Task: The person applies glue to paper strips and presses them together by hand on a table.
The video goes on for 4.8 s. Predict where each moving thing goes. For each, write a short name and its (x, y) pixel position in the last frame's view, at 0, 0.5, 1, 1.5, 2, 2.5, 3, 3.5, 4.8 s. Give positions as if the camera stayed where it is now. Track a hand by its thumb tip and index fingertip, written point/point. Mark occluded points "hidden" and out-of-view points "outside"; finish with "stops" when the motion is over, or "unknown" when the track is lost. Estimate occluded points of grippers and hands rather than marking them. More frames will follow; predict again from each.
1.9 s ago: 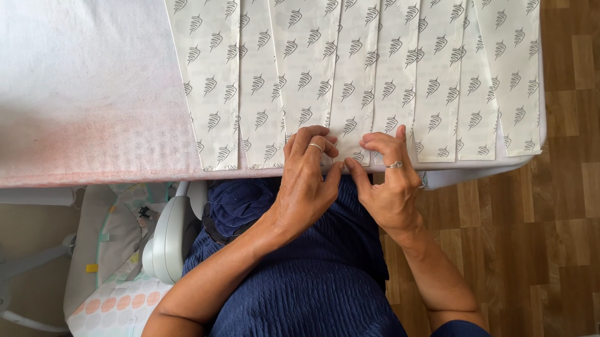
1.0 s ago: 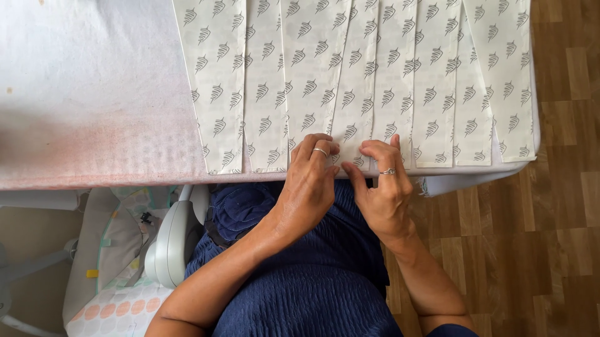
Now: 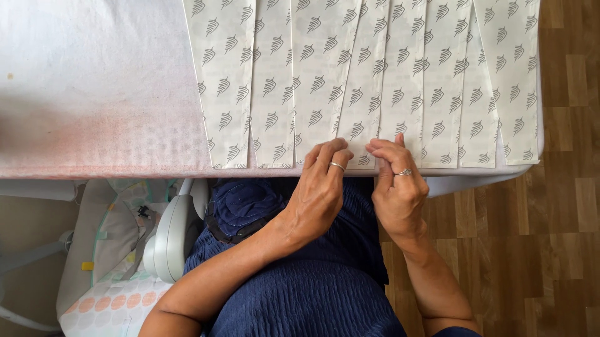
left hand: (335, 167)/(350, 156) (303, 170)/(302, 154) (303, 172)/(300, 170) (304, 162)/(296, 169) (297, 166)/(296, 160) (301, 163)/(298, 147) (312, 159)/(304, 150) (257, 170)/(256, 162) (257, 164)/(247, 165)
right hand: (378, 151)/(374, 153) (316, 170)/(318, 158) (324, 172)/(326, 168) (324, 159)/(330, 168) (324, 157)/(328, 157) (324, 158)/(327, 156) (323, 156)/(323, 155) (280, 171)/(276, 158) (273, 160)/(281, 165)

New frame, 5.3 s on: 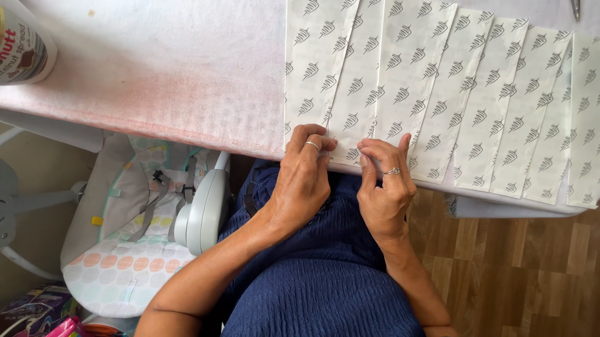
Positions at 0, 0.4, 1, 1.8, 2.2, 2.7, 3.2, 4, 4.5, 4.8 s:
left hand: (326, 157)/(330, 151) (331, 153)/(330, 150) (345, 155)/(338, 143) (286, 158)/(284, 140) (281, 157)/(280, 155) (286, 148)/(275, 152) (269, 142)/(277, 129) (278, 139)/(269, 131) (276, 138)/(270, 129) (278, 142)/(277, 136)
right hand: (364, 152)/(363, 151) (367, 151)/(363, 150) (361, 154)/(360, 151) (304, 159)/(306, 148) (306, 161)/(309, 158) (304, 148)/(312, 156) (308, 148)/(311, 144) (309, 148)/(312, 144) (301, 146)/(313, 144) (321, 159)/(318, 154)

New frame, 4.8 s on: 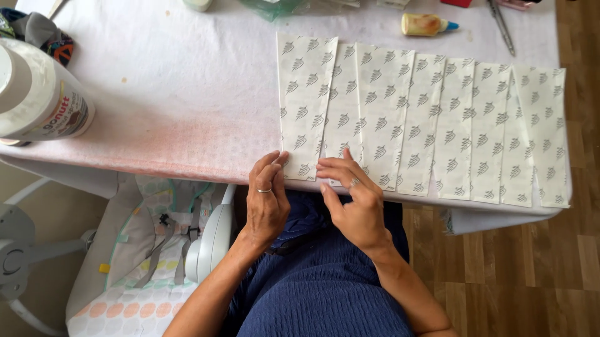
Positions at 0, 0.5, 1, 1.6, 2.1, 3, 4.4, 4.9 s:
bunch of white leaf-print paper strips: (422, 124) (422, 124) (422, 124) (422, 124) (422, 124) (415, 123) (407, 128) (407, 128)
left hand: (282, 171)/(281, 166) (304, 180)/(300, 177) (314, 180)/(309, 175) (328, 178)/(324, 170) (309, 150)/(295, 133) (379, 120)/(335, 93) (285, 238)/(274, 209) (284, 228)/(281, 219)

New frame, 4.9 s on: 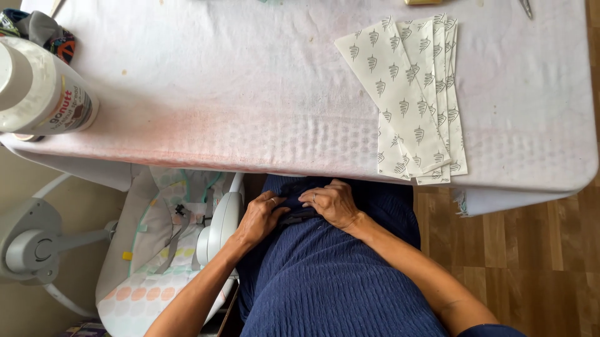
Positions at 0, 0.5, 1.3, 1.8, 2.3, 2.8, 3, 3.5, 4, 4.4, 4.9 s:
bunch of white leaf-print paper strips: (414, 101) (414, 101) (414, 101) (414, 101) (414, 101) (414, 101) (415, 99) (397, 98) (320, 99) (311, 99) (363, 98)
left hand: (290, 208)/(287, 200) (283, 200)/(278, 196) (267, 193)/(275, 192) (294, 199)/(293, 196) (289, 202)/(284, 206) (296, 211)/(278, 217) (328, 218)/(304, 223) (419, 125)/(378, 94) (348, 108)/(325, 93) (328, 105)/(306, 84) (303, 107)/(278, 79)
right hand: (302, 202)/(302, 201) (308, 189)/(311, 190) (315, 188)/(321, 184) (315, 194)/(315, 193) (322, 192)/(323, 193) (400, 162)/(412, 156) (435, 108)/(479, 97) (409, 117)/(436, 92) (395, 106)/(402, 102) (398, 126)/(407, 92) (407, 129)/(432, 115)

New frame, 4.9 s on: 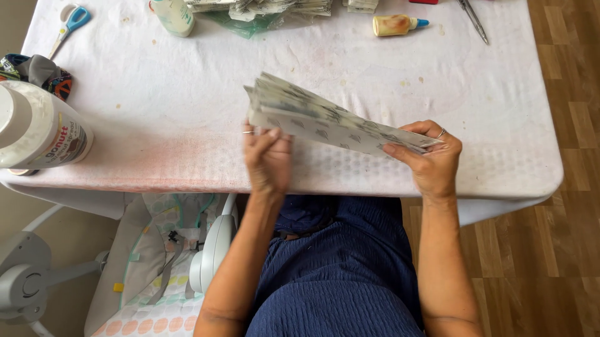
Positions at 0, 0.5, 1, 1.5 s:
bunch of white leaf-print paper strips: (339, 122) (337, 145) (336, 147) (331, 152)
left hand: (282, 133)/(258, 108) (298, 149)/(269, 107) (307, 152)/(276, 111) (302, 147)/(276, 114)
right hand: (379, 149)/(400, 135) (425, 141)/(428, 136) (477, 148)/(433, 114) (431, 163)/(436, 135)

